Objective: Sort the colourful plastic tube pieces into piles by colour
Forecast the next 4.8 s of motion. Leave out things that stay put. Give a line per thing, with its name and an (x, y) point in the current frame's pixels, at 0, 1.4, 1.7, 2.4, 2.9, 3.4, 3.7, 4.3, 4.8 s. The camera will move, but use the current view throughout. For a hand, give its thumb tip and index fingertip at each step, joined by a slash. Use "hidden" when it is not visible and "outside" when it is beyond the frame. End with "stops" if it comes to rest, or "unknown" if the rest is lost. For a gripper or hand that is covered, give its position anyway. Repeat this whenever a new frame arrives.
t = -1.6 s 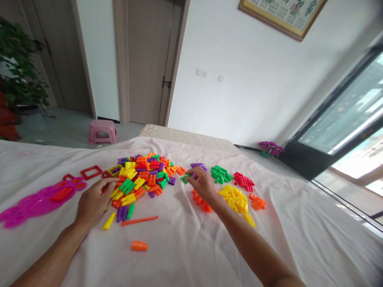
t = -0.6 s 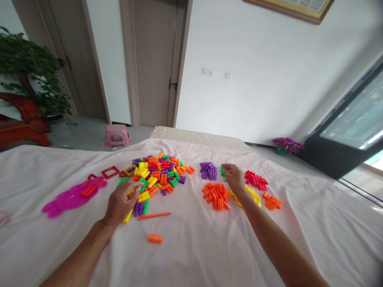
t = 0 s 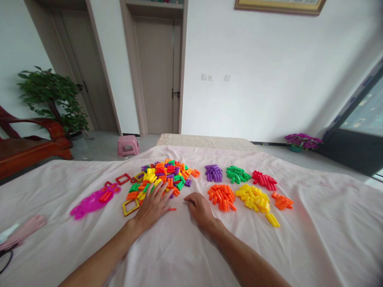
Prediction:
purple tube piece: hidden (186, 191) (186, 191) (191, 186) (175, 197) (204, 167) (204, 169) hidden hidden
orange tube piece: (195, 173) (195, 173) (195, 173) (195, 173) (195, 173) (195, 173) (195, 173) (194, 173) (206, 181)
thin orange stick: (168, 210) (159, 220) (159, 220) hidden hidden hidden hidden hidden hidden
right hand: (191, 203)/(184, 202) (194, 200)/(187, 197) (194, 200)/(188, 197) (191, 189)/(189, 183) (178, 200)/(175, 195) (207, 166)/(205, 164) (206, 166)/(205, 165) (196, 174)/(193, 168) (206, 179)/(204, 177)

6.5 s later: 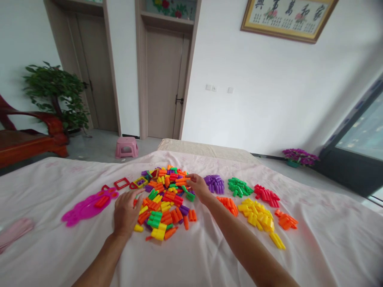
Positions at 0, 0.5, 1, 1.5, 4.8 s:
orange tube piece: (183, 181) (162, 197) (236, 184) (296, 226) hidden
left hand: (142, 195)/(144, 191) (153, 197)/(153, 196) (149, 201)/(149, 197) (149, 201)/(149, 198) unknown
right hand: (187, 181)/(185, 178) (166, 198)/(167, 194) (235, 184)/(234, 182) (301, 224)/(297, 223) (270, 238)/(273, 232)

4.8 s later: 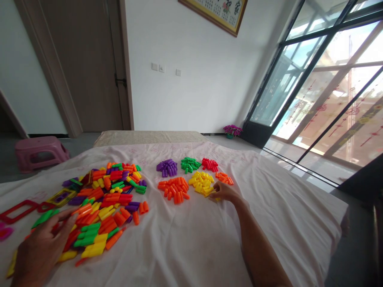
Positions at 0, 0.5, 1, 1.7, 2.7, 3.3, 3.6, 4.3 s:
long yellow tube piece: (214, 195) (215, 182) hidden hidden hidden hidden hidden hidden
orange tube piece: hidden hidden hidden (186, 182) (228, 182) stops
right hand: (211, 195)/(214, 190) (216, 184)/(214, 179) (204, 179)/(202, 178) (187, 184)/(187, 182) (232, 180)/(232, 176) (181, 193)/(175, 193) (121, 223)/(111, 211) (130, 194)/(127, 188)

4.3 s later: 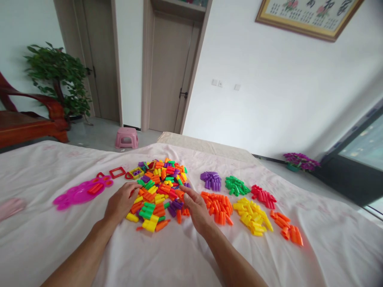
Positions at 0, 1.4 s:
right hand: (185, 195)/(181, 187) (239, 202)/(237, 190)

